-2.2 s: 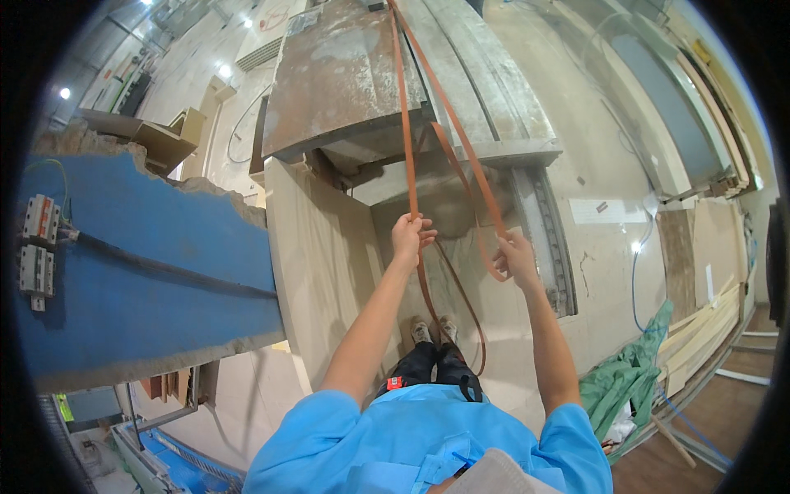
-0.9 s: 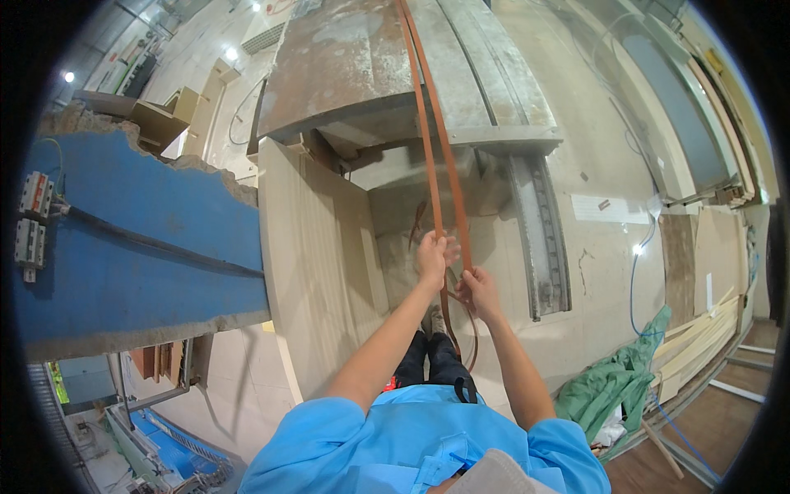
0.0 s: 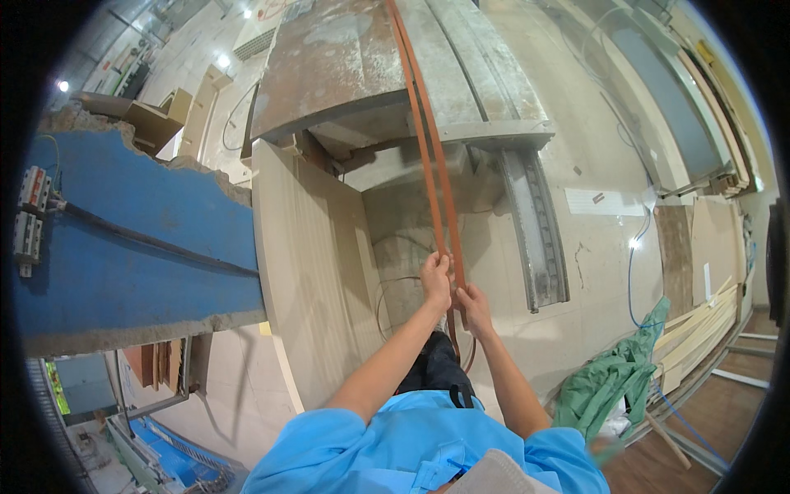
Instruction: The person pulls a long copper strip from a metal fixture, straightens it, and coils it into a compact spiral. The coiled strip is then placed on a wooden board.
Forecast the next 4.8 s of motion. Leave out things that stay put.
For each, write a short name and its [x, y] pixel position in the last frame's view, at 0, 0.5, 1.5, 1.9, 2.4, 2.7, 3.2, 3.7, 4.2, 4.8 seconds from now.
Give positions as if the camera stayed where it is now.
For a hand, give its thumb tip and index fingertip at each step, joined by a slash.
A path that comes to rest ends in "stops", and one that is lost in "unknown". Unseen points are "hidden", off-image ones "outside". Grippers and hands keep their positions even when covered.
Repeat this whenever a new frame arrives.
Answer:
left hand: [444, 256]/[448, 253] [444, 265]/[449, 264] [437, 199]/[445, 205] [441, 197]/[446, 201] [447, 220]/[452, 223] [450, 228]/[455, 232] [457, 247]/[459, 248] [453, 270]/[458, 271] [435, 206]/[443, 213] [441, 167]/[447, 171]
right hand: [459, 288]/[455, 289] [457, 301]/[449, 308] [455, 325]/[447, 334] [459, 342]/[452, 352] [460, 343]/[453, 348] [461, 300]/[459, 298] [449, 202]/[447, 208] [448, 224]/[443, 232] [452, 256]/[446, 263] [460, 289]/[454, 296]

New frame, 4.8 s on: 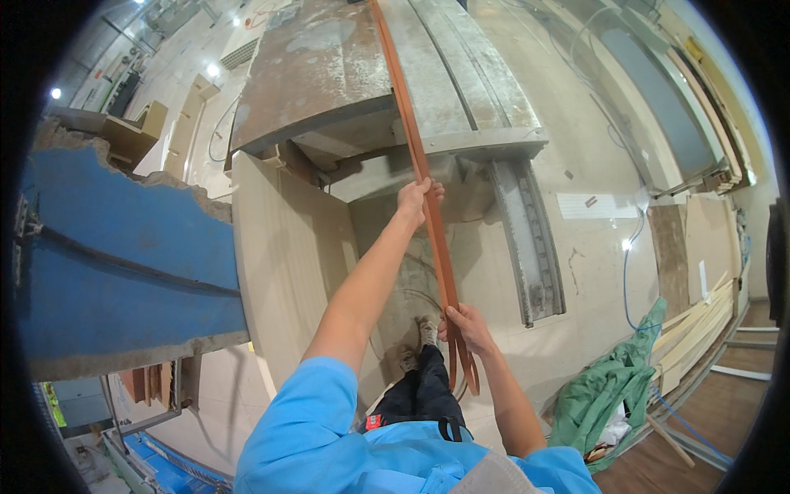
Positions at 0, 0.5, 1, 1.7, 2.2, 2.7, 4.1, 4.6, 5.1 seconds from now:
left hand: [427, 177]/[433, 181] [430, 203]/[436, 205] [439, 238]/[446, 241] [436, 279]/[447, 282] [416, 185]/[426, 193] [421, 184]/[428, 187] [439, 291]/[448, 289] [400, 241]/[414, 241] [417, 176]/[426, 181]
right hand: [450, 306]/[443, 313] [449, 316]/[443, 322] [442, 212]/[444, 214] [435, 229]/[431, 237] [434, 262]/[430, 270] [443, 312]/[437, 318] [428, 232]/[423, 241] [433, 258]/[428, 268] [439, 296]/[433, 305]

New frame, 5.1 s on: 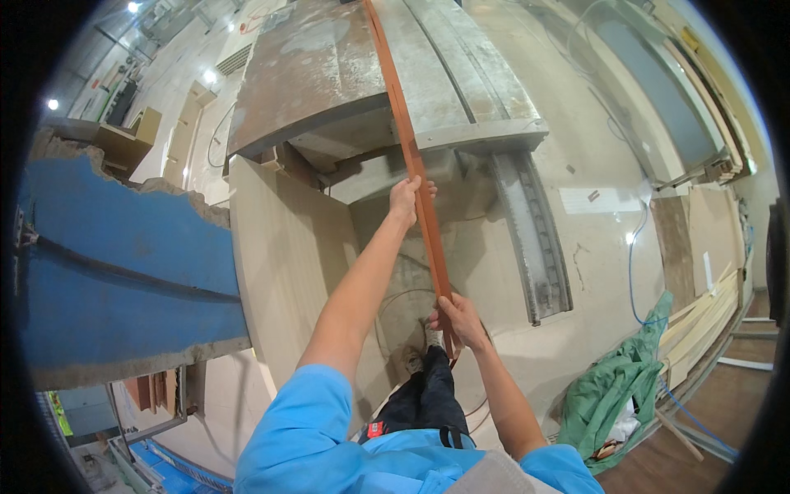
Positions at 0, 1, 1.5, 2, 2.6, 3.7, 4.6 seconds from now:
long copper-colored strips: [427, 216] [425, 212] [420, 190] [416, 191] [418, 189] [422, 200] [419, 199]
left hand: [417, 174]/[426, 178] [431, 235]/[439, 237] [436, 253]/[443, 257] [387, 140]/[384, 128] [394, 37]/[386, 35] [424, 207]/[435, 211] [433, 258]/[442, 262]
right hand: [443, 297]/[437, 306] [454, 244]/[454, 242] [423, 201]/[419, 207] [426, 237]/[421, 243] [439, 280]/[433, 286] [450, 338]/[446, 343] [435, 212]/[434, 214]

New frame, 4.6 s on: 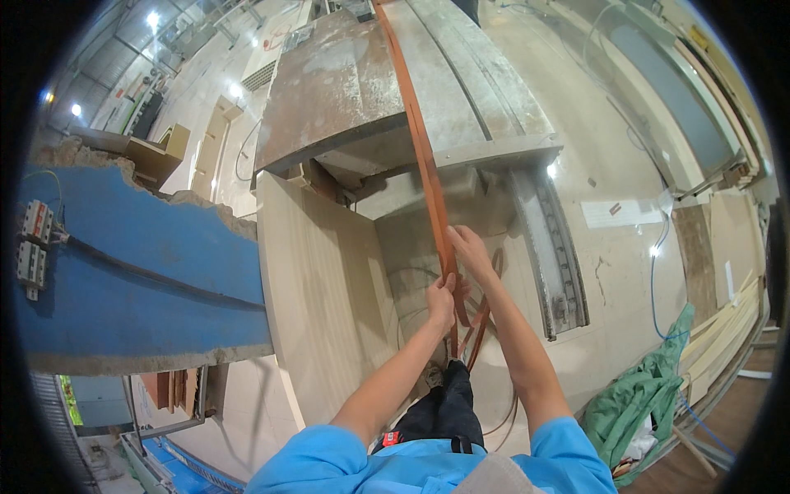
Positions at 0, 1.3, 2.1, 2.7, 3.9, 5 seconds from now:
long copper-colored strips: [438, 216] [440, 224] [443, 219] [443, 229] stops
left hand: [451, 273]/[460, 277] [352, 149]/[350, 162] [444, 215]/[453, 218] [452, 264]/[460, 267] [433, 273]/[446, 274] [441, 201]/[448, 204]
right hand: [452, 228]/[453, 230] [455, 284]/[451, 293] [469, 344]/[463, 351] [474, 313]/[474, 310] [455, 283]/[450, 289] [467, 355]/[463, 359]

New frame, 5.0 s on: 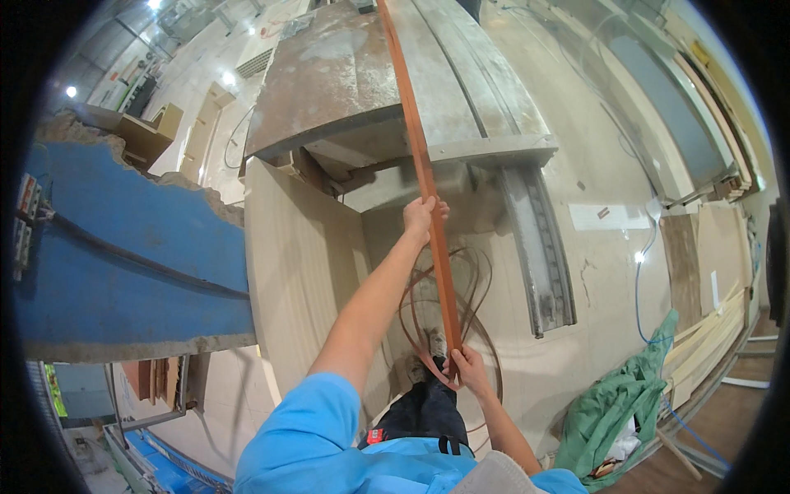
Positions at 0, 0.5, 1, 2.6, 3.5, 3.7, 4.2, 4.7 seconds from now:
long copper-colored strips: [436, 222] [430, 222] [433, 275] [433, 232] [409, 256] [388, 217] [397, 235] [459, 226]
left hand: [432, 195]/[439, 198] [433, 230]/[441, 233] [438, 284]/[446, 287] [427, 291]/[438, 296] [323, 111]/[346, 127] outside/[245, 7] unknown
right hand: [454, 350]/[449, 354] [451, 347]/[448, 345] [457, 330]/[453, 330] [445, 304]/[442, 311] [542, 164]/[525, 177] outside unknown

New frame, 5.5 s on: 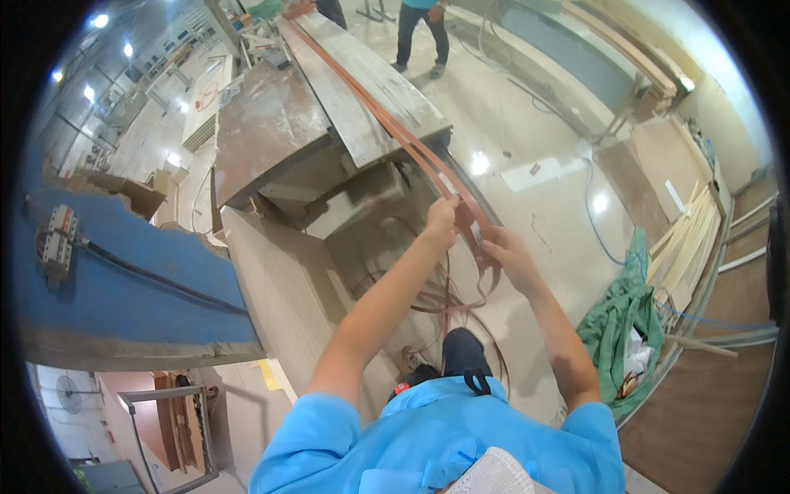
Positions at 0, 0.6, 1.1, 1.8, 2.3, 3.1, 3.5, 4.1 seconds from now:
long copper-colored strips: [447, 185] [401, 219] [395, 211] [370, 170] [285, 88] stops
small flat metal piece: hidden hidden hidden [425, 91] [425, 91] [425, 100] [413, 90] [348, 55]
left hand: [453, 192]/[465, 195] [464, 207]/[468, 217] [463, 214]/[467, 225] [447, 174]/[444, 186] [375, 72]/[360, 69] [371, 75]/[357, 81] [377, 71]/[362, 82] [381, 72]/[367, 79]
right hand: [486, 241]/[480, 232] [538, 246]/[529, 240] [612, 154]/[608, 151] [531, 127]/[532, 130] [450, 93]/[451, 95] [429, 103]/[431, 105] [415, 96]/[416, 98] [350, 57]/[350, 59]

